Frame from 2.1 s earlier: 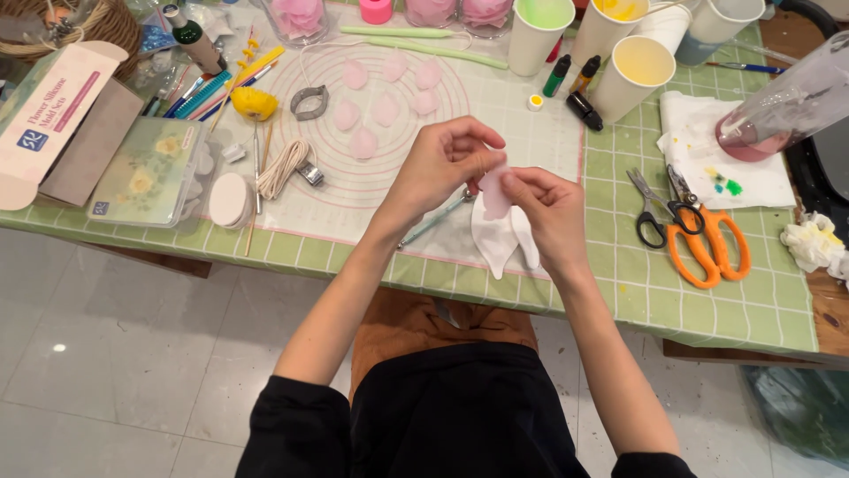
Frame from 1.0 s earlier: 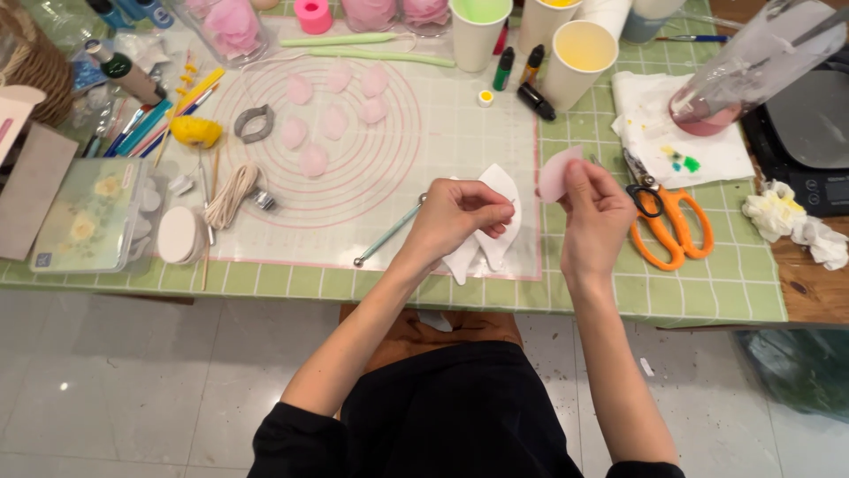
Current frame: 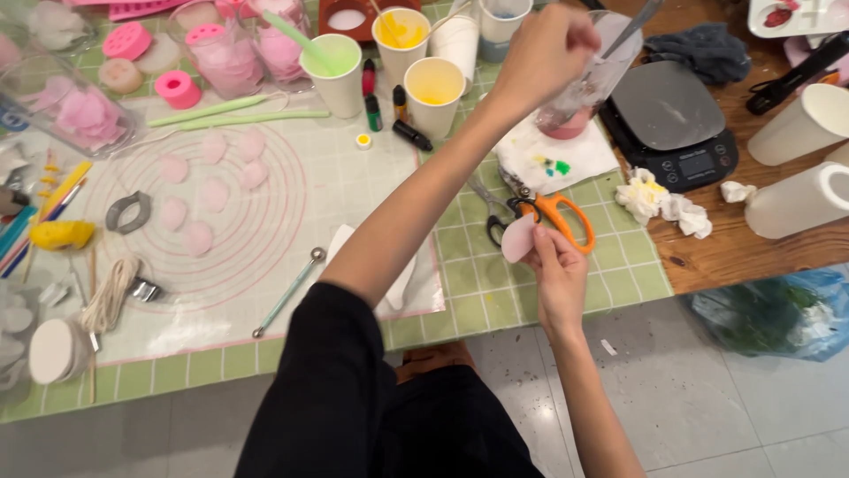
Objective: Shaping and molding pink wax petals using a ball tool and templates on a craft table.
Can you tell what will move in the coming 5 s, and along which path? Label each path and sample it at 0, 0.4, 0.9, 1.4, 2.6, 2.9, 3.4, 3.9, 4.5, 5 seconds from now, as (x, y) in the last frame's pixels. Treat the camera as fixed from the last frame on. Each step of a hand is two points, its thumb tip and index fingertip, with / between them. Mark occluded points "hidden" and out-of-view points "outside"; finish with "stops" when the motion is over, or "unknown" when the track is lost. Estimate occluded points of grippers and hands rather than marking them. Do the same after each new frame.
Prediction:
pink wax petal: (519, 238) (436, 248) (349, 295) (347, 297) (351, 307) (351, 307) hidden hidden hidden hidden
white leaf-shaped mold top half: (401, 279) (401, 279) (401, 279) (401, 279) (364, 231) (357, 263) (361, 276) (363, 276) (354, 277) (355, 274)
left hand: (587, 47)/(592, 40) (454, 227)/(445, 218) (362, 272)/(358, 272) (361, 265)/(359, 274) (340, 263)/(347, 254) (329, 259)/(335, 259) (341, 281)/(334, 266) (343, 284)/(336, 271) (376, 347)/(365, 335) (372, 335)/(368, 327)
right hand: (543, 231)/(526, 227) (467, 225)/(450, 221) (392, 324)/(389, 286) (401, 319)/(399, 283) (388, 243)/(386, 227) (377, 305)/(369, 291) (374, 332)/(366, 313) (372, 345)/(366, 323) (435, 277)/(427, 263) (388, 331)/(371, 308)

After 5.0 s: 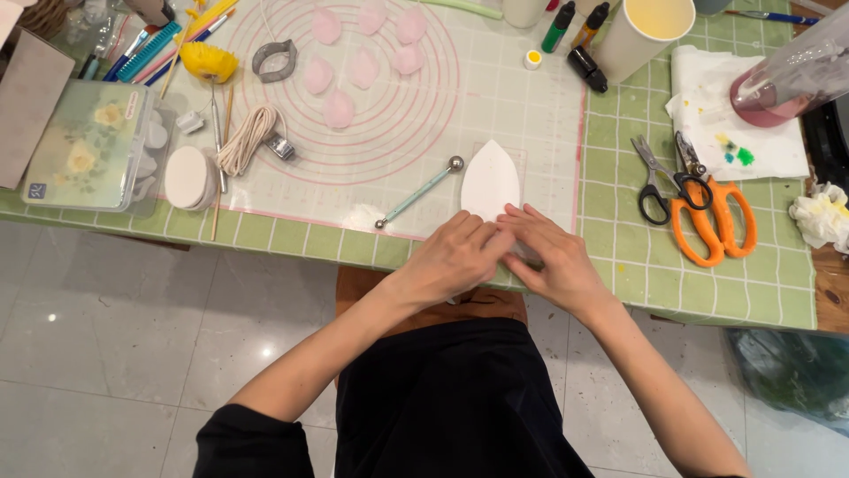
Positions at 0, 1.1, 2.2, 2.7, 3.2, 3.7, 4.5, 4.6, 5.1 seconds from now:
left hand: (489, 253)/(493, 243) (477, 220)/(483, 214) (480, 222)/(483, 208) (473, 221)/(474, 212) (471, 217)/(478, 210) (467, 213)/(475, 215) (475, 226)/(481, 198) (470, 219)/(478, 200) (460, 203)/(470, 201)
right hand: (506, 254)/(500, 225) (503, 233)/(502, 214) (505, 222)/(508, 208) (507, 226)/(501, 210) (513, 222)/(504, 208) (511, 220)/(506, 206) (512, 220)/(507, 203) (510, 220)/(507, 204) (503, 231)/(507, 193)

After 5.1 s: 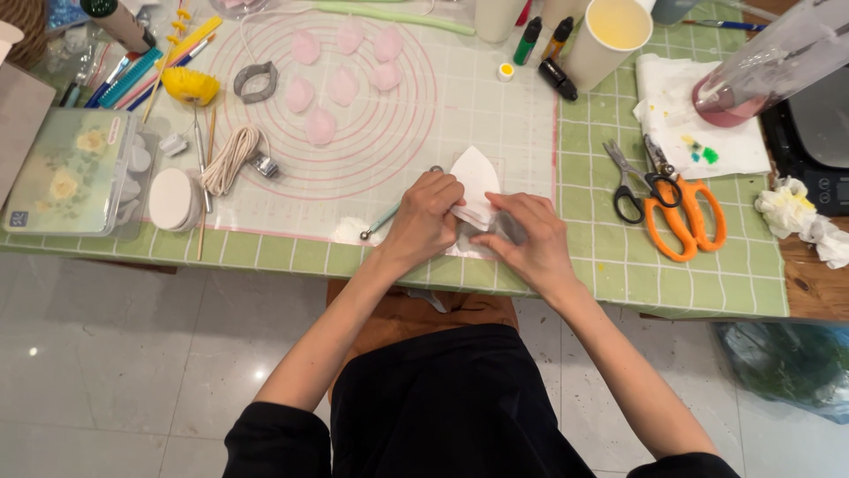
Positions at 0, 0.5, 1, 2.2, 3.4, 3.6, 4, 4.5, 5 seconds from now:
left hand: (443, 210)/(452, 207) (457, 222)/(455, 204) (445, 207)/(453, 204) (460, 208)/(461, 202) (475, 212)/(464, 196) (463, 203)/(457, 193) (459, 201)/(456, 196) (465, 217)/(470, 202) (467, 210)/(464, 207)
right hand: (486, 234)/(488, 197) (499, 215)/(486, 202) (503, 214)/(486, 202) (495, 224)/(488, 198) (480, 214)/(487, 199) (494, 232)/(485, 187) (488, 216)/(477, 188) (496, 213)/(479, 190) (488, 217)/(479, 191)

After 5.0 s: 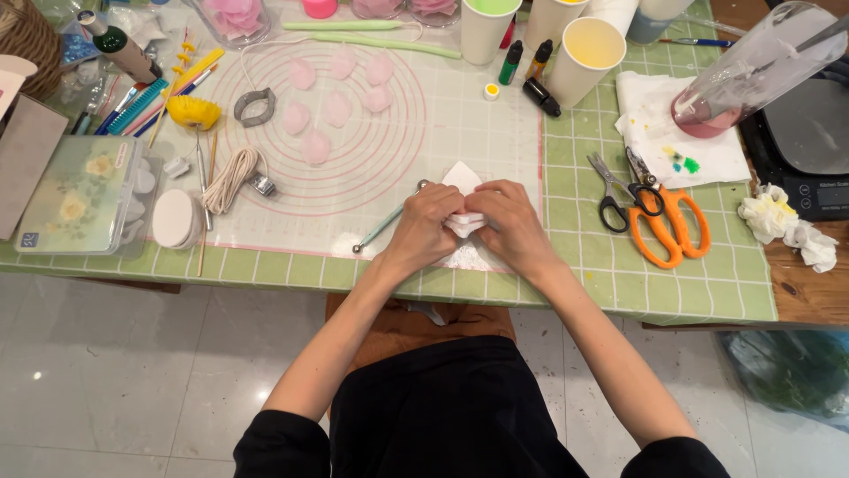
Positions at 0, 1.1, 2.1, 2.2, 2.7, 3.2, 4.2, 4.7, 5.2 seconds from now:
left hand: (458, 218)/(454, 216) (467, 229)/(466, 214) (468, 208)/(455, 206) (467, 208)/(455, 204) (466, 207)/(457, 201) (471, 240)/(461, 227) (475, 220)/(467, 217) (464, 228)/(476, 214) (473, 200)/(471, 196)
right hand: (478, 225)/(468, 199) (478, 224)/(469, 206) (476, 217)/(468, 203) (473, 217)/(468, 202) (474, 215)/(467, 204) (483, 240)/(474, 193) (513, 242)/(503, 234) (498, 252)/(494, 249) (458, 272)/(483, 279)

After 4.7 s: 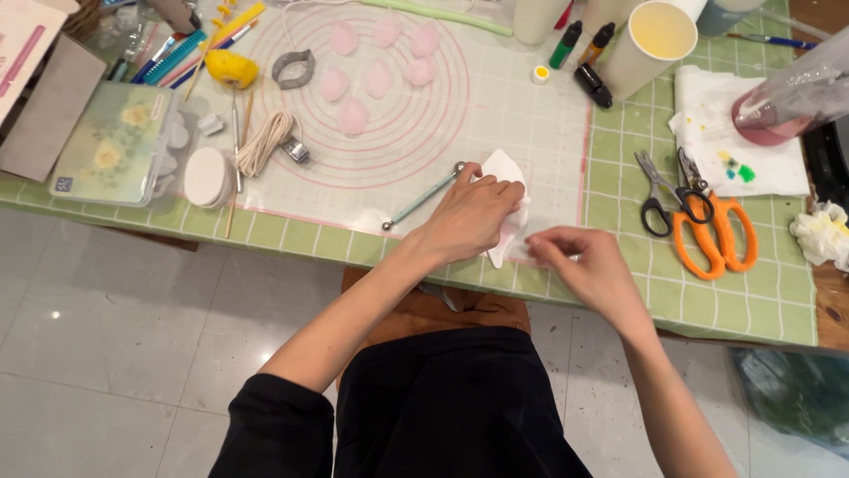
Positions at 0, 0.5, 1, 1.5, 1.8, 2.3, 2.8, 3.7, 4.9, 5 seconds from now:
pink wax petal: hidden (502, 220) (502, 220) (502, 220) (502, 220) (509, 210) (495, 202) (536, 200) stops
white leaf-shaped mold top half: (505, 183) (513, 177) (588, 169) (538, 115) (541, 143) stops
teal ball tool with metal ends: (423, 197) (423, 197) (423, 197) (423, 197) (423, 197) (423, 197) (423, 197) (434, 193) (506, 202) (508, 201)
left hand: (500, 213)/(515, 200) (514, 185)/(512, 180) (584, 173)/(579, 166) (524, 105)/(524, 113) (513, 149)/(505, 134) (504, 242)/(499, 215) (491, 199)/(489, 194) (430, 199)/(424, 195) (500, 208)/(490, 217) (500, 207)/(492, 219)
right hand: (535, 242)/(530, 238) (490, 258)/(514, 268) (506, 247)/(519, 246) (509, 249)/(536, 230) (510, 249)/(540, 227) (513, 243)/(541, 220) (530, 247)/(533, 236) (587, 167)/(525, 148) (584, 168)/(528, 170) (585, 169)/(527, 167)

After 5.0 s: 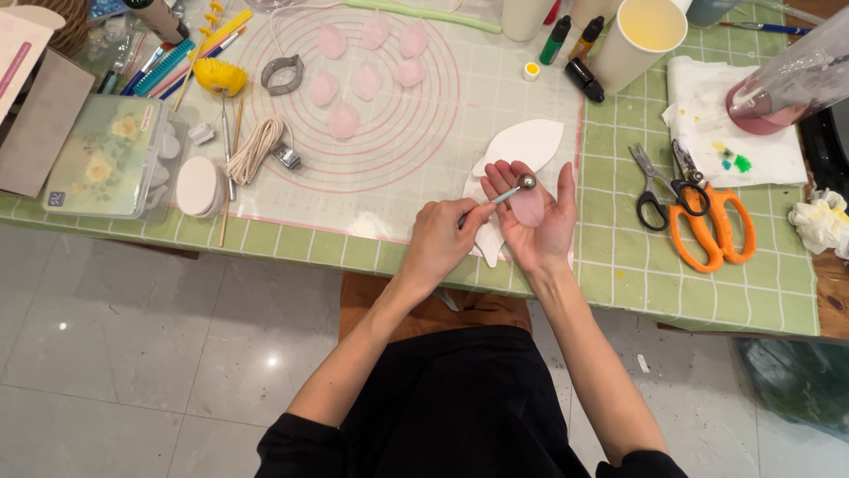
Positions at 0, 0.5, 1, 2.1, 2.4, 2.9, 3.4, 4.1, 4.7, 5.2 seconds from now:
teal ball tool with metal ends: (496, 200) (489, 204) (496, 208) (502, 229) (497, 217) (513, 216) (511, 219) (516, 230) (517, 231) (511, 217)
left hand: (490, 206)/(483, 219) (482, 209)/(470, 208) (487, 214)/(476, 215) (478, 248)/(487, 237) (486, 230)/(478, 230) (502, 226)/(496, 225) (497, 227)/(490, 231) (487, 250)/(502, 238) (495, 251)/(503, 242) (501, 225)/(495, 220)
right hand: (573, 164)/(515, 165) (575, 166)/(524, 170) (573, 160)/(519, 158) (586, 163)/(525, 150) (583, 161)/(524, 149) (588, 163)/(523, 148) (601, 165)/(519, 144) (610, 166)/(506, 150) (611, 168)/(504, 154) (605, 165)/(511, 152)

